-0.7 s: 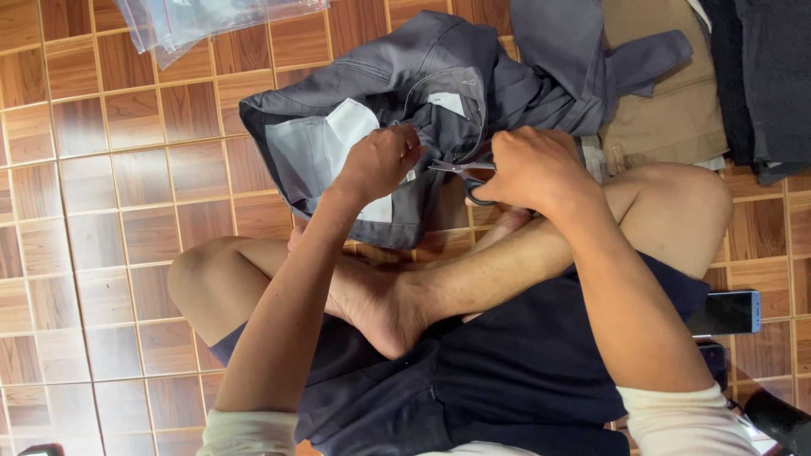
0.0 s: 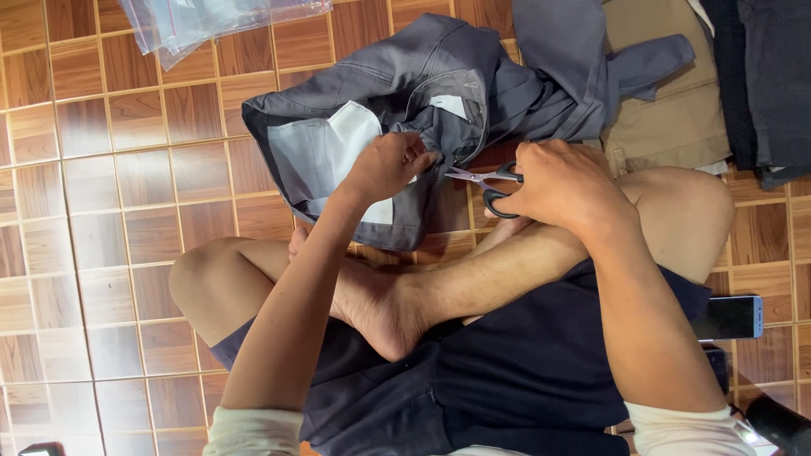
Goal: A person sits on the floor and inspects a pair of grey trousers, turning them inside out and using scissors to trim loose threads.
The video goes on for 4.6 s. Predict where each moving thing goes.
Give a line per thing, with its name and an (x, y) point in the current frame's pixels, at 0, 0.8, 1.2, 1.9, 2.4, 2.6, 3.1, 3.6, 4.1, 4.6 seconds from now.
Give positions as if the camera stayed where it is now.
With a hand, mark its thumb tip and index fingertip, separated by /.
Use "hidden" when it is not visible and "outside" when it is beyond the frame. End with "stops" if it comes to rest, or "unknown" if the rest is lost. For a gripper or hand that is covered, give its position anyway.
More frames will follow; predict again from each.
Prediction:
black-handled scissors: (483, 181) (481, 181) (480, 180) (464, 173) (456, 171) (454, 171) (739, 123) hidden hidden hidden
left hand: (432, 158)/(421, 161) (427, 161)/(424, 164) (433, 164)/(425, 167) (425, 155)/(422, 160) (425, 154)/(426, 154) (426, 155)/(427, 153) (211, 170)/(216, 181) (150, 261)/(144, 267) (411, 191)/(410, 192) (412, 225)/(408, 194)
right hand: (510, 201)/(527, 184) (508, 203)/(524, 186) (509, 200)/(523, 183) (488, 194)/(508, 173) (479, 188)/(497, 163) (474, 188)/(493, 163) (702, 154)/(714, 160) (745, 260)/(754, 271) (514, 131)/(512, 116) (435, 138)/(419, 112)

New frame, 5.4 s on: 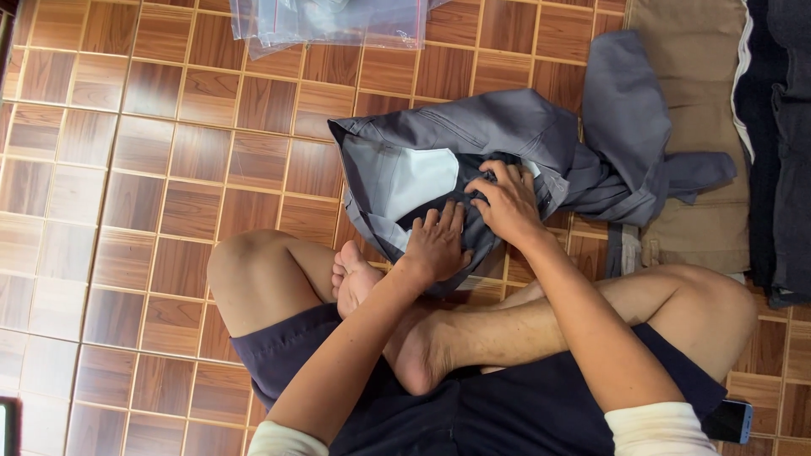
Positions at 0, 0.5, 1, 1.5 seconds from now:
right hand: (474, 201)/(474, 193) (467, 201)/(468, 196) (467, 197)/(468, 194) (441, 145)/(437, 157)

